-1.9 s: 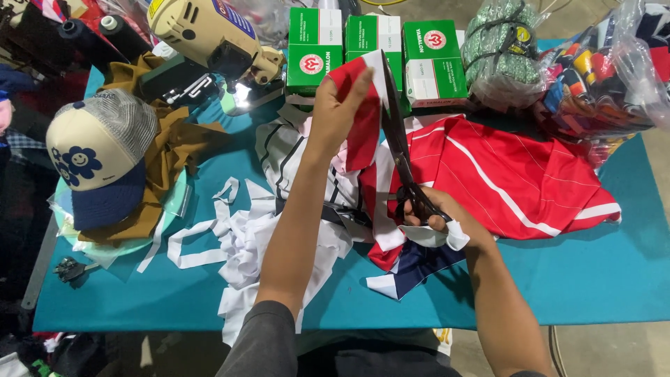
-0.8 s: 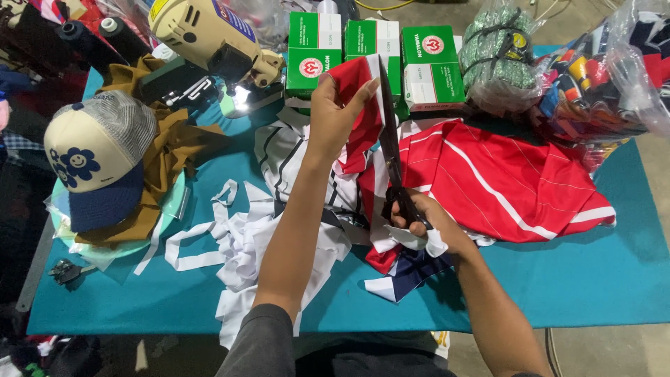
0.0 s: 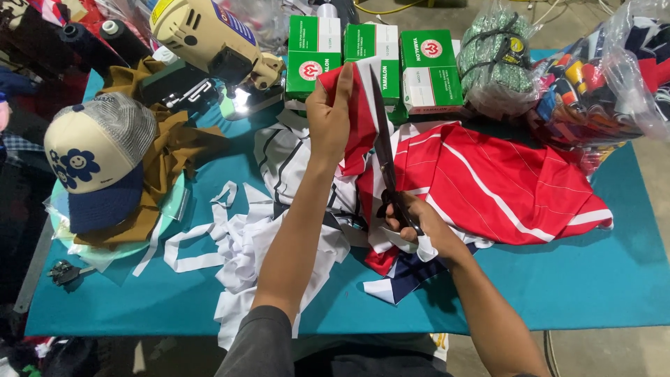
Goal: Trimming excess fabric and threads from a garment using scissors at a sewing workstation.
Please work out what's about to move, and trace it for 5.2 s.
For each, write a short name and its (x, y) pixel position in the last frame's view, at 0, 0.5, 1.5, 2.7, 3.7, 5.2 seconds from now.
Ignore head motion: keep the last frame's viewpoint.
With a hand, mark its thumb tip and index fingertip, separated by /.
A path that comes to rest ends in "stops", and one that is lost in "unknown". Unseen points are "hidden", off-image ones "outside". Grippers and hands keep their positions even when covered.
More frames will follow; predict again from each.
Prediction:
large black scissors: (387, 168) (388, 168) (383, 167) (403, 162) (412, 185) (401, 193)
red fabric piece with white edge: (361, 115) (362, 114) (355, 113) (323, 116) (295, 108) (338, 127)
left hand: (347, 70)/(345, 103) (349, 72)/(349, 101) (343, 72)/(353, 89) (281, 73)/(297, 82) (250, 67)/(251, 62) (340, 82)/(342, 96)
right hand: (403, 235)/(388, 218) (401, 236)/(388, 218) (387, 225)/(387, 220) (412, 207)/(404, 210) (452, 223)/(427, 227) (451, 241)/(418, 240)

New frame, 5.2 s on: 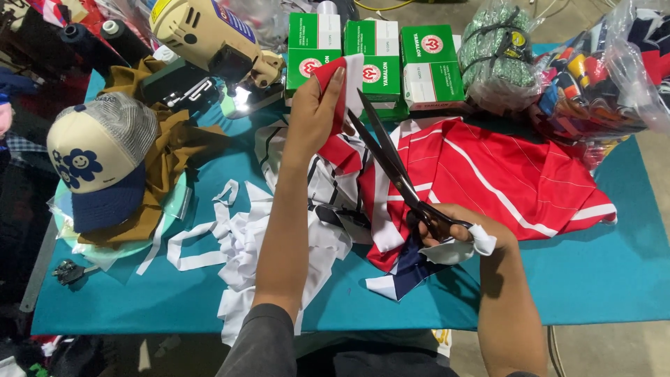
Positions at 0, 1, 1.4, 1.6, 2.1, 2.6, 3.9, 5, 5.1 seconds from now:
large black scissors: (404, 186) (403, 158) (404, 158) (402, 158) (399, 159) (395, 162) (384, 168) stops
red fabric piece with white edge: (340, 120) (374, 101) (378, 108) (376, 106) (375, 107) (371, 114) (360, 115) stops
left hand: (341, 74)/(344, 90) (394, 91)/(378, 70) (387, 89)/(382, 82) (379, 97)/(372, 90) (392, 99)/(379, 80) (389, 95)/(372, 83) (357, 74)/(354, 70) stops
right hand: (455, 233)/(421, 234) (412, 223)/(398, 212) (410, 231)/(396, 210) (408, 232)/(394, 211) (405, 233)/(390, 212) (403, 229)/(390, 217) (394, 233)/(394, 232) (383, 225)/(386, 221) (384, 225)/(386, 220)

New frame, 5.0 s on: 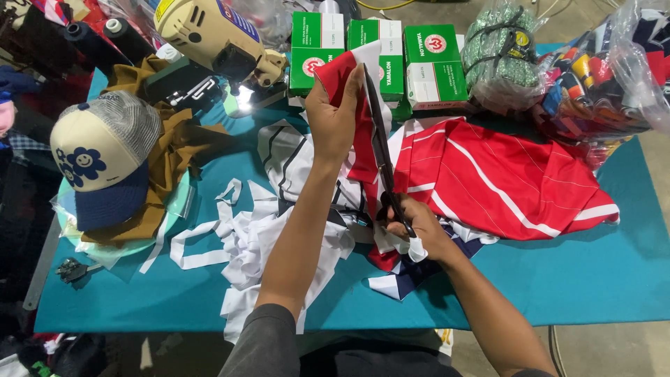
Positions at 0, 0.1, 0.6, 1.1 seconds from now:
red fabric piece with white edge: (361, 115) (360, 115) (360, 114) (372, 105)
left hand: (357, 73)/(360, 69) (356, 74)/(358, 69) (351, 73)/(353, 71) (383, 86)/(375, 97)
right hand: (386, 225)/(388, 221) (387, 225)/(388, 220) (397, 233)/(389, 228) (398, 229)/(388, 221)

